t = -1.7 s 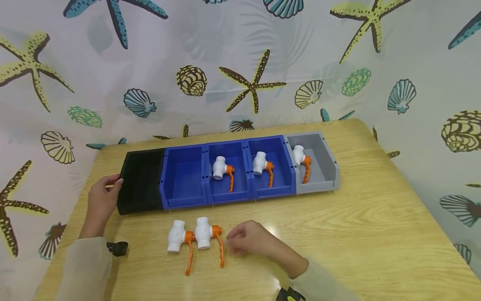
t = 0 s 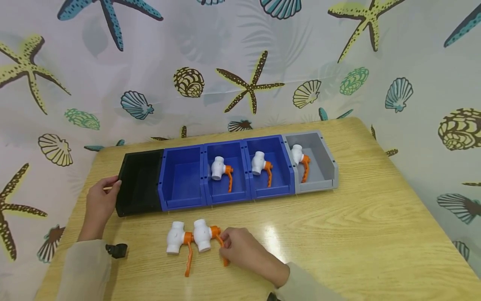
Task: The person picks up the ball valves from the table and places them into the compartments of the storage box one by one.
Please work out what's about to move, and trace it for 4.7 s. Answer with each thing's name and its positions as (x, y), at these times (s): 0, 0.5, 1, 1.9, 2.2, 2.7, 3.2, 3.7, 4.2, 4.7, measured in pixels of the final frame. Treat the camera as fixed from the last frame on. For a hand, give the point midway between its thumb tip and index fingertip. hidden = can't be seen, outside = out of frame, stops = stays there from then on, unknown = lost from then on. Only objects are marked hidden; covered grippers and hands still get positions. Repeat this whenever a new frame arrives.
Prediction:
white ball valve with orange handle: (205, 234) (205, 235) (206, 234) (202, 236) (198, 224) (201, 204) (189, 186) (178, 164) (176, 161) (173, 163)
right hand: (224, 241) (227, 236) (227, 240) (224, 239) (221, 229) (222, 213) (209, 197) (195, 177) (189, 174) (187, 176)

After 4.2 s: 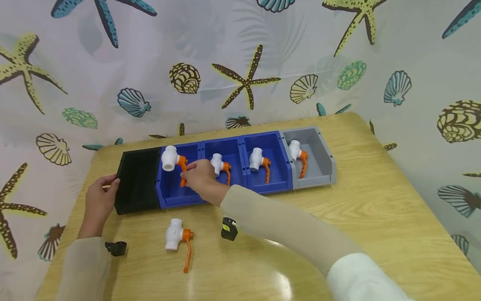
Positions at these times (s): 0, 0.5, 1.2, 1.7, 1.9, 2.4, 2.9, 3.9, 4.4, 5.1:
white ball valve with orange handle: (174, 159) (171, 160) (175, 168) (178, 167) stops
right hand: (187, 171) (184, 173) (184, 180) (183, 176) (183, 178) (177, 189) (199, 215) (318, 185) (336, 144) (321, 141)

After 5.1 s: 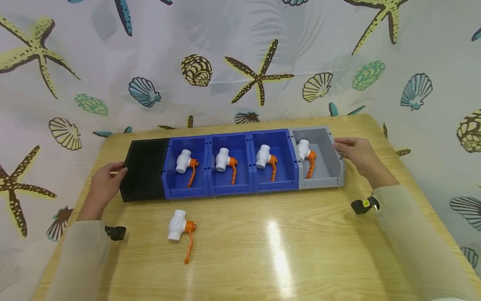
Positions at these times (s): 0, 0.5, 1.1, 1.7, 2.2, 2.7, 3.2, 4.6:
white ball valve with orange handle: (180, 226) (180, 226) (180, 226) (180, 226) (182, 221) (158, 202) (140, 170) (153, 162)
left hand: (133, 164) (151, 201) (197, 244) (195, 246) (188, 240) (167, 225) (151, 194) (155, 178)

